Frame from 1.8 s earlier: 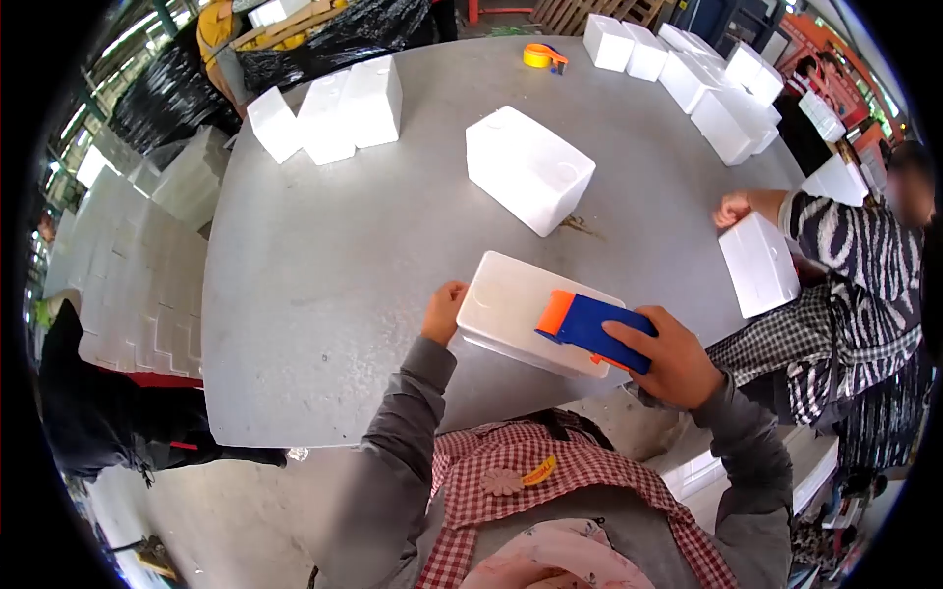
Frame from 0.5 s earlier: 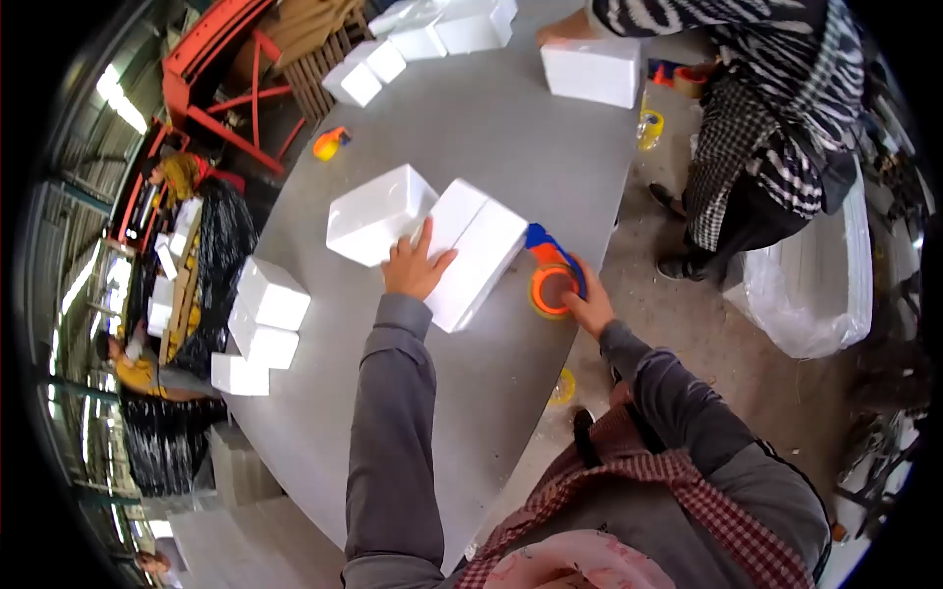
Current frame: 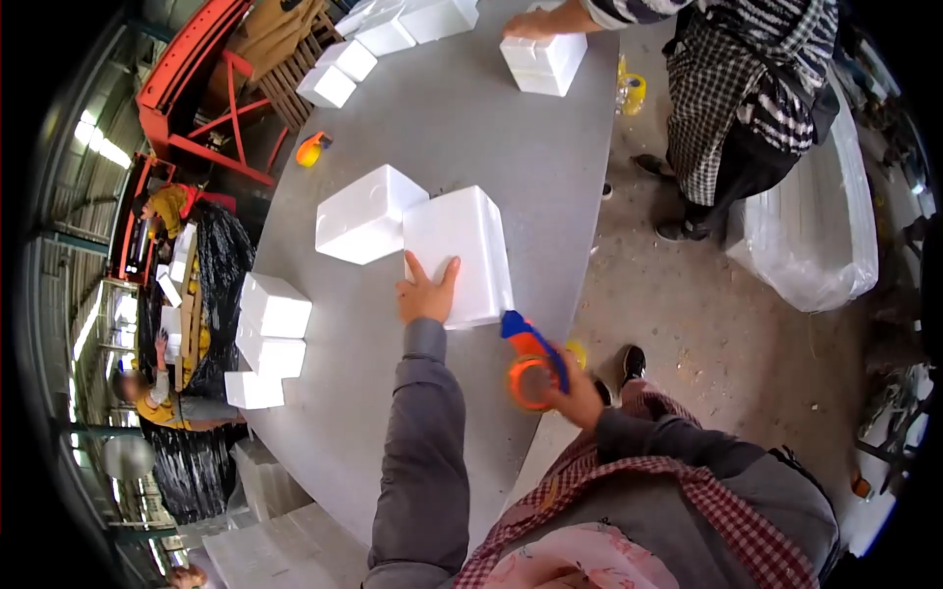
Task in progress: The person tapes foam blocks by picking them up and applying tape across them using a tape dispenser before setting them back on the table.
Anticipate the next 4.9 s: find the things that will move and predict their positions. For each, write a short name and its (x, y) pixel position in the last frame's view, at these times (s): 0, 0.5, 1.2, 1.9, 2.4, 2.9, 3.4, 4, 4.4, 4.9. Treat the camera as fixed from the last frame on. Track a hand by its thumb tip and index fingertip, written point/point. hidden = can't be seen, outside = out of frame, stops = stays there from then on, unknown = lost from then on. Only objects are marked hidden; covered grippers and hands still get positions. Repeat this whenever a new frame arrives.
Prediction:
blue and orange tape dispenser: (532, 362) (587, 319) (556, 286) (443, 225) (584, 244) (525, 247) (569, 267) (620, 270) (408, 321) (406, 178)
white foam box: (457, 258) (479, 269) (456, 247) (452, 257) (449, 262) (455, 251) (457, 284) (450, 288) (407, 404) (380, 462)
left hand: (458, 267)/(406, 257) (498, 264)/(479, 235) (490, 277)/(522, 270) (407, 255)/(402, 237) (378, 272)/(364, 270) (451, 281)/(414, 281) (494, 263)/(453, 254) (427, 331)/(376, 341) (365, 419)/(349, 436) (302, 255)/(317, 249)
right hand: (547, 374)/(557, 329) (600, 354)/(607, 307) (603, 319)/(569, 288) (490, 238)/(441, 219) (604, 252)/(589, 210) (542, 251)/(534, 222) (598, 295)/(594, 252) (639, 271)/(590, 259) (426, 312)/(414, 324) (415, 184)/(407, 184)

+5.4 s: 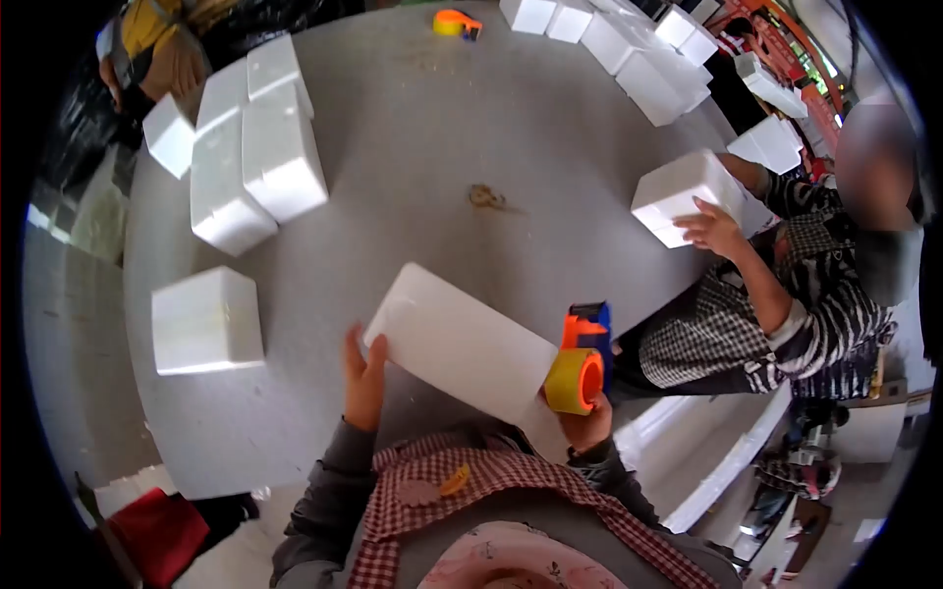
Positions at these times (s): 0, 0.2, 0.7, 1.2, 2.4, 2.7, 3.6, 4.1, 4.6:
blue and orange tape dispenser: (581, 361) (593, 395) (509, 356) (592, 340) (592, 344) (600, 429) (618, 373) (631, 438) (639, 464)
white foam box: (464, 346) (453, 334) (453, 334) (502, 304) (522, 258) (522, 268) (495, 319) stops
left hand: (380, 336)/(373, 325) (469, 377)/(480, 370) (359, 269)/(368, 271) (486, 347)/(495, 277) (582, 302)/(563, 264) (587, 289)/(591, 256) (508, 312)/(504, 326) (519, 421)/(527, 399) (520, 457)/(530, 449)
right hand: (590, 391)/(580, 364) (601, 434)/(626, 393) (549, 403)/(527, 364) (631, 379)/(618, 339) (593, 363)/(609, 340) (602, 441)/(614, 400) (645, 409)/(637, 374) (648, 464)/(650, 440) (662, 484)/(657, 463)

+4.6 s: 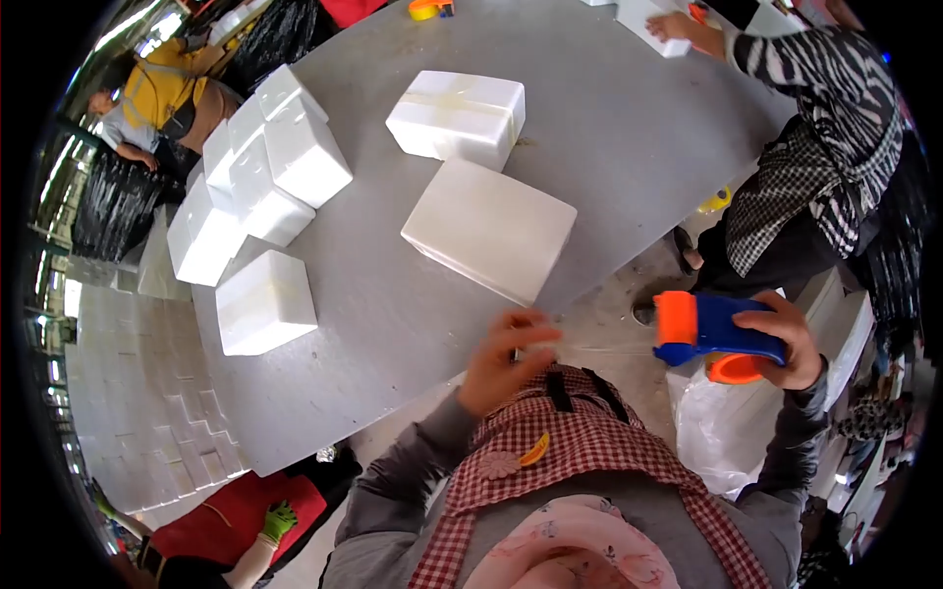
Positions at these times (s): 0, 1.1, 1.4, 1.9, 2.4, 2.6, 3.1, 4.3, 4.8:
blue and orange tape dispenser: (718, 334) (529, 252) (615, 296) (630, 256) (606, 239) (598, 348) (593, 409) (568, 244) (666, 368)
white foam box: (489, 230) (489, 230) (506, 248) (554, 211) (568, 240) (566, 242) (554, 268) (538, 243) (551, 244)
left hand: (542, 350)/(551, 334) (390, 211)/(391, 195) (441, 222)/(438, 194) (513, 209)/(509, 176) (553, 278)/(559, 240) (560, 284)/(554, 243) (583, 285)/(593, 266) (478, 190)/(473, 179) (505, 206)/(517, 187)
right hand: (762, 364)/(740, 321) (562, 276)/(528, 231) (647, 330)/(626, 291) (649, 285)/(655, 250) (624, 261)/(632, 237) (603, 382)/(619, 350) (590, 447)/(620, 411) (598, 288)/(580, 229) (680, 408)/(679, 360)

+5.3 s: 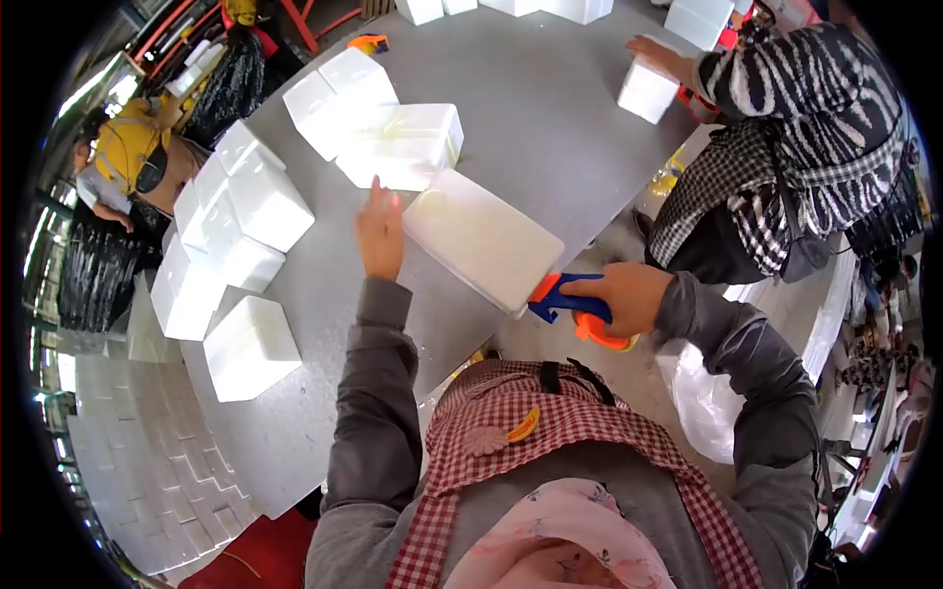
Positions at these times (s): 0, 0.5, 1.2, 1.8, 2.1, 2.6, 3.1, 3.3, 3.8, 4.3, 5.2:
blue and orange tape dispenser: (578, 306) (594, 197) (419, 243) (430, 278) stops
white foam box: (482, 240) (482, 232) (304, 324) stops
white foam box with tape bands: (401, 146) (401, 146) (401, 146) (401, 146) (401, 146) (401, 146) (401, 146) (401, 146) (401, 146) (400, 155) (270, 379)
crumpled scrap of clear tape: hidden hidden (220, 223) (417, 188) (452, 204) (519, 254) (587, 238) hidden hidden hidden hidden
left hand: (408, 204)/(390, 178) (438, 249)/(413, 225) (174, 259)/(206, 197) (303, 171)/(393, 121) (365, 193)/(422, 155) (436, 228)/(468, 179) (338, 278)/(348, 258) (342, 305)/(351, 290) (332, 304)/(337, 292) (368, 237)/(374, 229) (262, 400)/(256, 402)
right hand: (603, 327)/(580, 298) (616, 234)/(594, 212) (429, 247)/(438, 239) (444, 207)/(423, 202) (551, 219)/(528, 212) (538, 263)/(513, 257) (578, 239)/(579, 238) (570, 237)/(576, 239) (588, 134)/(594, 139) (416, 120)/(437, 102) (281, 362)/(276, 345)

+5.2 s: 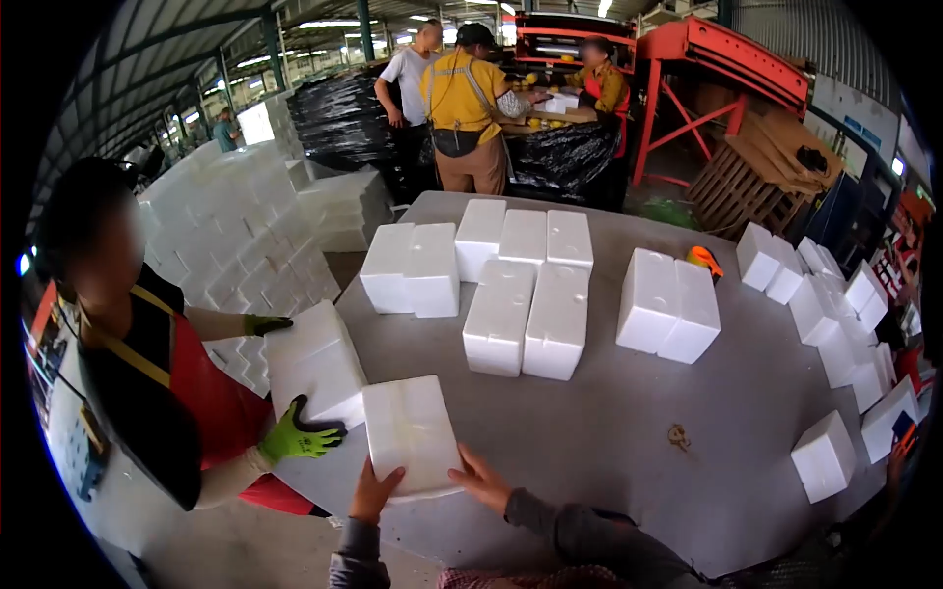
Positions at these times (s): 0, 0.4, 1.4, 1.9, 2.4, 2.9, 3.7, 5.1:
blue and orange tape dispenser: (611, 530) (611, 530) (659, 475) (615, 411) (691, 568) (742, 538) (777, 548) outside
white foam box: (498, 317) (498, 317) (528, 360) (535, 383) (636, 521) (657, 536) (684, 551) (684, 551)
left hand: (406, 472)/(390, 453) (482, 341)/(455, 313) (480, 328)/(458, 330) (492, 357)/(483, 359) (601, 500)/(590, 495) (681, 516)/(683, 487) (745, 569)/(796, 505) outside/(810, 572)
right hand: (457, 471)/(461, 445) (600, 501)/(613, 474) (645, 492)/(642, 479) (620, 424)/(607, 411) (655, 576)/(662, 564) (726, 568)/(729, 542) (779, 569)/(800, 562) unknown

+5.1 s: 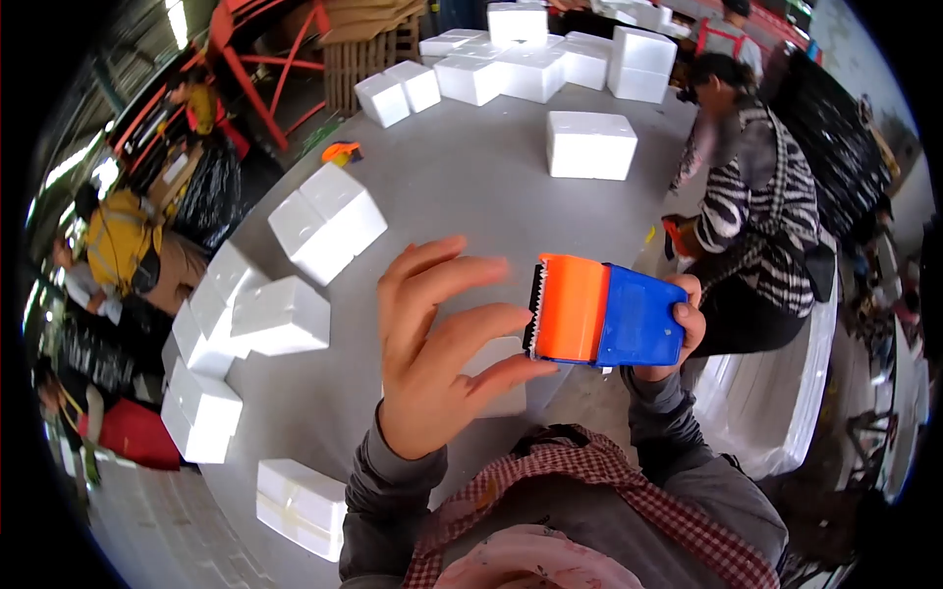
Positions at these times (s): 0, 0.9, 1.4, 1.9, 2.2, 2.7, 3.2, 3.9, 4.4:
blue and orange tape dispenser: (607, 312) (662, 318) (675, 237) (703, 190) (725, 197) (713, 200) (632, 252) (586, 257) (457, 357)
white foam box: (494, 378) (494, 378) (494, 378) (494, 378) (494, 378) (494, 378) (446, 385) (399, 405) (399, 405)
left hand: (542, 361)/(513, 319) (600, 276)/(589, 268) (576, 237)/(577, 228) (563, 307)/(565, 301) (568, 337)/(568, 327) (563, 359)/(563, 355) (501, 375)/(492, 371) (434, 350)/(471, 336) (368, 355)/(381, 354)
right hand: (650, 316)/(666, 305) (694, 321)/(718, 305) (701, 263)/(715, 233) (709, 227)/(697, 203) (724, 236)/(714, 208) (721, 242)/(713, 215) (653, 285)/(640, 262) (608, 291)/(612, 256) (521, 373)/(475, 356)

